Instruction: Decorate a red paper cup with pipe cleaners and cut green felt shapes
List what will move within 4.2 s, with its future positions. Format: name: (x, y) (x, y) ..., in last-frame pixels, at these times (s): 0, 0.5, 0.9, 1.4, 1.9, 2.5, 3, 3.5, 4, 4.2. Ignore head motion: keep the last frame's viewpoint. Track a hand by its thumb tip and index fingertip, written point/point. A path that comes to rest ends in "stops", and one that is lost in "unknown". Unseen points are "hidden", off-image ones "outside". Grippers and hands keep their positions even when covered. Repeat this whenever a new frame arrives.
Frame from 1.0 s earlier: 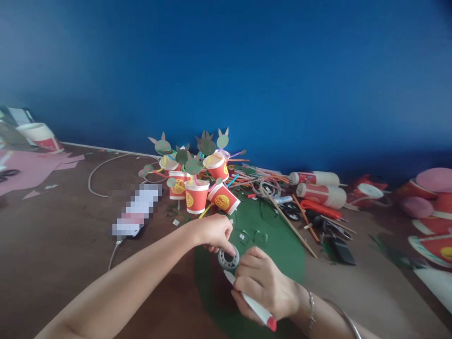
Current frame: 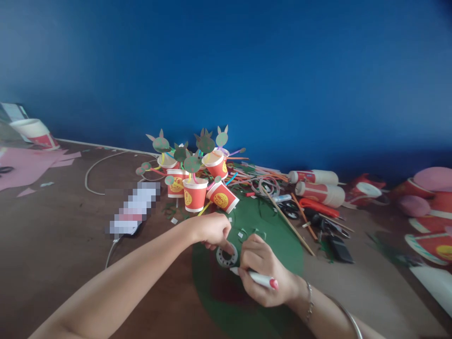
white marker with red end: (256, 277) (258, 244) (257, 244) (260, 261) (257, 284) (256, 294) (256, 258) (244, 253) stops
left hand: (238, 260)/(220, 245) (234, 257)/(221, 245) (236, 258)/(220, 245) (238, 260)/(219, 246) (235, 259)/(219, 245) (234, 258)/(220, 245) (236, 259)/(217, 248) (232, 252)/(219, 247) (233, 280)/(236, 254) (236, 280)/(237, 255)
right hand: (245, 271)/(248, 279) (249, 235)/(253, 249) (247, 236)/(251, 250) (249, 250)/(254, 260) (246, 266)/(251, 281) (247, 277)/(248, 287) (242, 249)/(237, 248) (232, 265)/(234, 251) (239, 257)/(231, 250) (240, 258)/(229, 248)

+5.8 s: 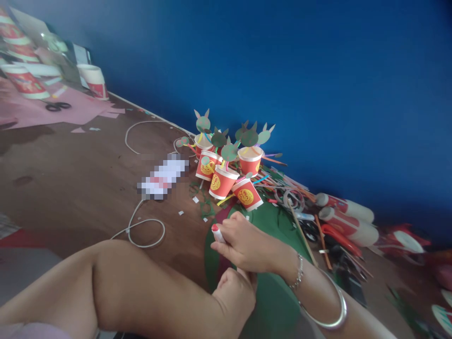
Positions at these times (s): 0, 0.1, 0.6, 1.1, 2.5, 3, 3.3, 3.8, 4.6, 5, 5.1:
white marker with red end: (220, 237) (219, 236) (214, 238) (215, 229) (234, 218) (238, 220) (235, 218) (234, 217) (247, 221) (260, 229) (263, 233)
left hand: (242, 281)/(240, 267) (243, 282)/(243, 267) (243, 283)/(241, 269) (244, 280)/(249, 259) (242, 274)/(248, 254) (242, 275)/(248, 254) (243, 275)/(248, 254) (241, 275)/(248, 254) (228, 273)/(242, 255) stops
right hand: (213, 244)/(223, 247) (212, 243)/(223, 247) (209, 246)/(220, 247) (209, 237)/(218, 240) (227, 213)/(233, 223) (232, 212)/(237, 223) (229, 210)/(236, 221) (227, 212)/(235, 223) (243, 213)/(245, 224) (256, 222)/(256, 234) (259, 226)/(259, 238)

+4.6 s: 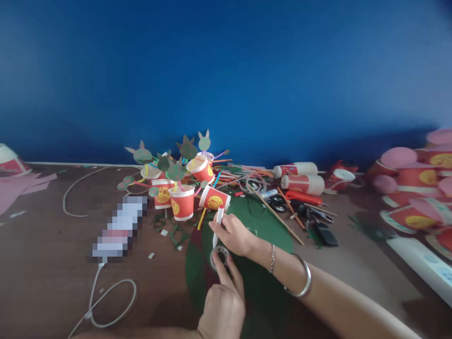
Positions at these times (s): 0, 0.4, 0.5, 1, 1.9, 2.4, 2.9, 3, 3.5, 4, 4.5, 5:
white marker with red end: (218, 228) (230, 229) (234, 231) (248, 243) (261, 234) (263, 234) (262, 237) (262, 237) (266, 246) (266, 267) (260, 272) (254, 271)
small tape roll with perforated white core: (220, 257) (218, 258) (218, 258) (218, 258) (219, 258) (236, 270) (234, 274) stops
left hand: (219, 289)/(229, 261) (219, 288)/(229, 263) (219, 287)/(228, 262) (220, 287)/(225, 260) (224, 276)/(221, 246) (235, 286)/(235, 247) (229, 289)/(238, 265) (227, 292)/(238, 265) (229, 292)/(234, 266) (229, 291)/(236, 267) (234, 293)/(235, 268) (234, 292)/(234, 267)
right hand: (211, 222)/(218, 231) (224, 225)/(229, 236) (228, 227)/(232, 238) (239, 239)/(242, 250) (253, 233)/(245, 231) (254, 232)/(248, 231) (254, 235)/(245, 230) (254, 235)/(245, 230) (261, 240)/(257, 245) (256, 259)/(262, 270) (251, 263)/(259, 275) (244, 263)/(253, 275)

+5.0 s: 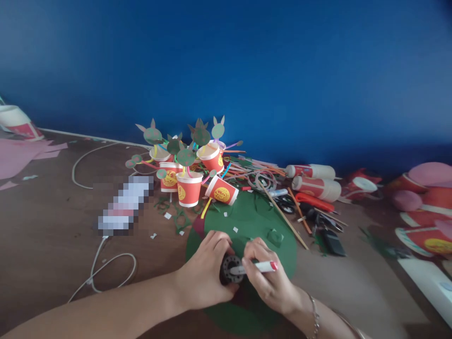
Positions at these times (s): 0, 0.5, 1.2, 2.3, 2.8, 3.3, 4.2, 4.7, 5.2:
white marker with red end: (254, 267) (238, 253) (232, 289) (255, 268) (249, 246) (262, 236) (252, 225) (253, 227) (254, 229)
left hand: (231, 283)/(234, 260) (233, 290)/(239, 246) (233, 285)/(234, 257) (239, 295)/(234, 260) (237, 297)/(234, 258) (240, 300)/(241, 266) (235, 284)/(239, 259) (234, 283)/(242, 261) (231, 281)/(240, 260)
right hand: (245, 258)/(253, 271) (233, 247)/(242, 258) (227, 280)/(234, 284) (244, 265)/(247, 274) (242, 235)/(251, 249) (264, 225)/(256, 236) (251, 218)/(242, 224) (249, 220)/(244, 226) (251, 221)/(249, 230)

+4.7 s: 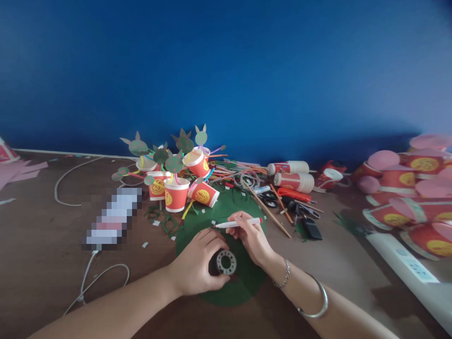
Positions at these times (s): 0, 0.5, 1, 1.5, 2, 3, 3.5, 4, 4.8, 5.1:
white marker with red end: (239, 223) (240, 225) (245, 227) (240, 249) (235, 247) (217, 284) (239, 280) (257, 238) (239, 263) (232, 283)
small tape roll with perforated white core: (226, 263) (228, 263) (228, 264) (227, 266) (226, 266) (214, 256) (220, 262) (226, 264) (222, 261) (218, 260)
left hand: (226, 278)/(231, 256) (223, 277)/(230, 256) (223, 275)/(229, 253) (223, 275)/(230, 251) (224, 277)/(230, 248) (220, 270)/(225, 249) (228, 282)/(225, 252) (227, 285)/(225, 251) (229, 283)/(225, 252) (224, 279)/(225, 250)
right hand: (235, 217)/(231, 224) (236, 217)/(235, 226) (236, 218)/(244, 229) (228, 242)/(242, 252) (225, 240)/(237, 248) (213, 267)/(219, 267) (222, 270)/(232, 274) (243, 231)/(250, 241) (225, 265)/(231, 265) (222, 267)/(227, 271)

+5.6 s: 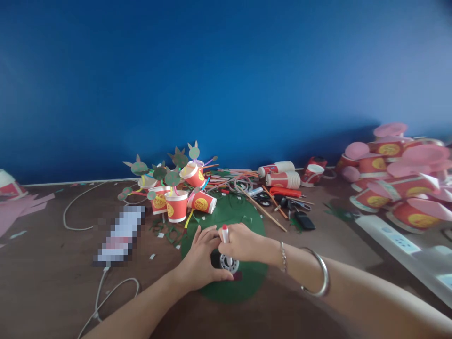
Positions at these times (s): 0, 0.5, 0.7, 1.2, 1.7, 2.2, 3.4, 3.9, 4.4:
white marker with red end: (226, 242) (251, 221) (251, 220) (246, 222) (253, 230) (256, 238) (256, 228) (255, 236) (253, 239)
small tape roll with perforated white core: (229, 262) (223, 246) (210, 227) (211, 223) stops
left hand: (232, 283)/(230, 241) (225, 251)/(222, 238) (212, 233)/(209, 221) (226, 255)/(230, 247) (251, 287)/(255, 272) (251, 291)/(254, 276) (232, 216)/(232, 232) (230, 213)/(231, 227) (230, 211)/(229, 228)
right hand: (225, 248)/(228, 251) (247, 213)/(237, 218) (246, 214)/(237, 218) (236, 214)/(228, 220) (239, 226)/(240, 232) (239, 237)/(249, 242) (243, 224)/(247, 233) (239, 236)/(249, 240) (238, 239)/(247, 242)

